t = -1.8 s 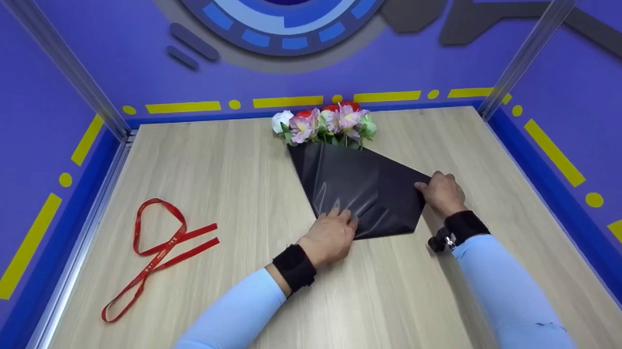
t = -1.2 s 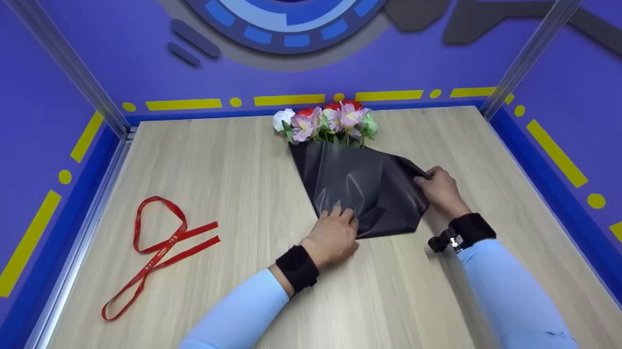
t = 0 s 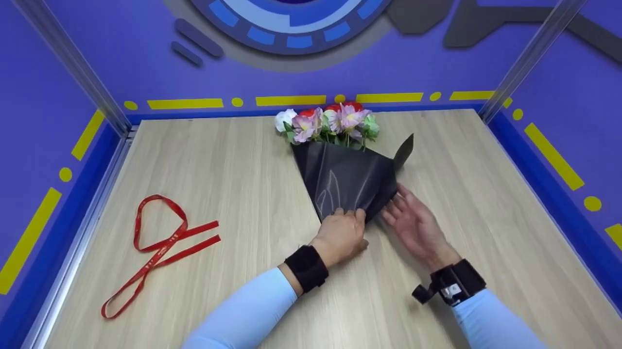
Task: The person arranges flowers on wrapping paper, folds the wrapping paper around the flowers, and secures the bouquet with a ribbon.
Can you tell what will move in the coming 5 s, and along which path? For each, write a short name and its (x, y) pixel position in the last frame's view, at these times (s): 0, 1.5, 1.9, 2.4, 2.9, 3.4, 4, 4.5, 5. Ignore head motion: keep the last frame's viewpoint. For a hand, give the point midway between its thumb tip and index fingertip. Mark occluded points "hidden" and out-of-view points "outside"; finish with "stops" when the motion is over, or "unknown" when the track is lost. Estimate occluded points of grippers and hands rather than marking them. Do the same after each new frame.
black wrapping paper: (348, 180) (349, 181) (338, 178) (341, 179) (334, 173) (344, 180) (332, 176) (331, 174) (326, 181)
left hand: (364, 234) (355, 225) (351, 215) (351, 215) (349, 214) (358, 219) (354, 216) (326, 201) (306, 192)
right hand: (402, 190) (376, 205) (362, 197) (374, 201) (351, 200) (375, 202) (355, 197) (331, 212) (340, 212)

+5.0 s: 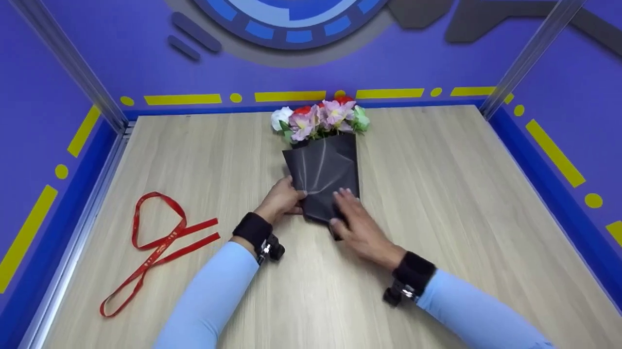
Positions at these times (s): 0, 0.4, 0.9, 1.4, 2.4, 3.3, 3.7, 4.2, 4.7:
left hand: (306, 189) (301, 187) (292, 189) (293, 189) (343, 226) (345, 240) (341, 242) (339, 249) (339, 249)
right hand: (340, 210) (362, 211) (351, 219) (351, 223) (352, 224) (358, 228) (355, 230) (349, 244) unknown

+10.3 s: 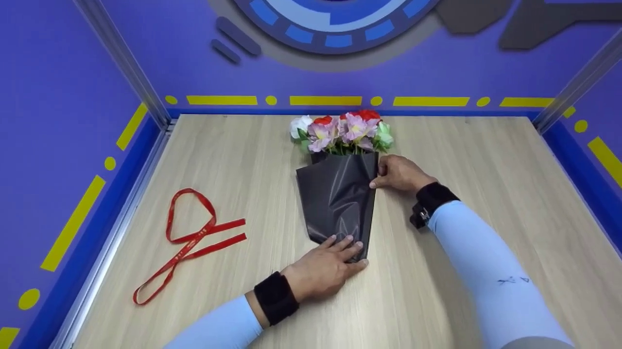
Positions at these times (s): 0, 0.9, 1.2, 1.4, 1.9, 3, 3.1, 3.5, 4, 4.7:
bunch of artificial flowers: (341, 133) (360, 139) stops
right hand: (381, 185) (398, 183) (402, 177) (405, 179) (371, 251) (372, 237) (375, 230) (388, 197) (396, 178) (398, 172)

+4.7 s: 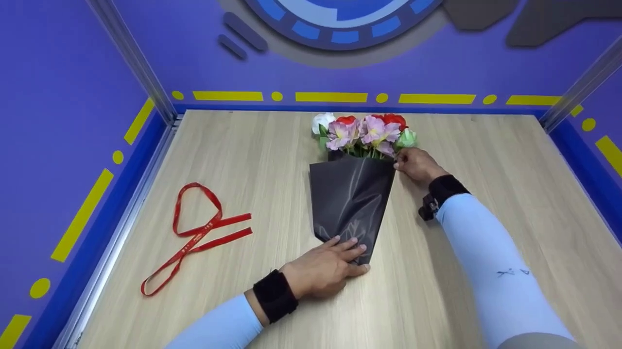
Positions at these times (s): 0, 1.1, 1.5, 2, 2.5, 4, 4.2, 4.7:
bunch of artificial flowers: (364, 136) (361, 135) (357, 135) (352, 131) stops
left hand: (361, 274) (360, 275) (355, 271) (351, 258) (346, 226) (329, 192) (337, 205) (341, 216)
right hand: (401, 169) (387, 193) (372, 226) (382, 218) (365, 232) (355, 249) (356, 248) (368, 240)

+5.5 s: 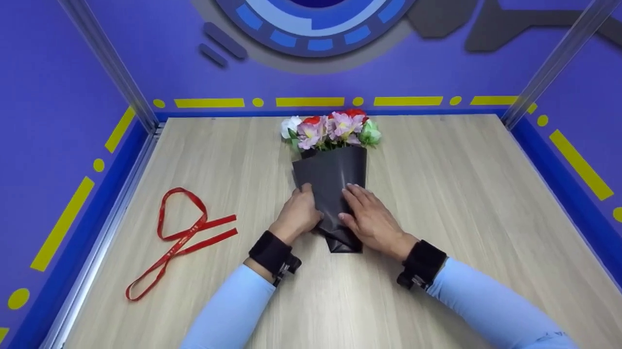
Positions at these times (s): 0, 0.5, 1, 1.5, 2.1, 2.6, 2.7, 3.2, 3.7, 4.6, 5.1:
black wrapping paper: (332, 190) (333, 189) (333, 186) (341, 187) (393, 181) (432, 175) stops
bunch of artificial flowers: (330, 132) (330, 131) (330, 130) (335, 131) (392, 125) (428, 120) stops
left hand: (319, 202) (322, 196) (316, 206) (320, 207) (320, 207) (321, 207) (320, 207) (320, 208) (319, 207) (284, 211) (227, 235)
right hand: (347, 205) (352, 199) (329, 215) unknown

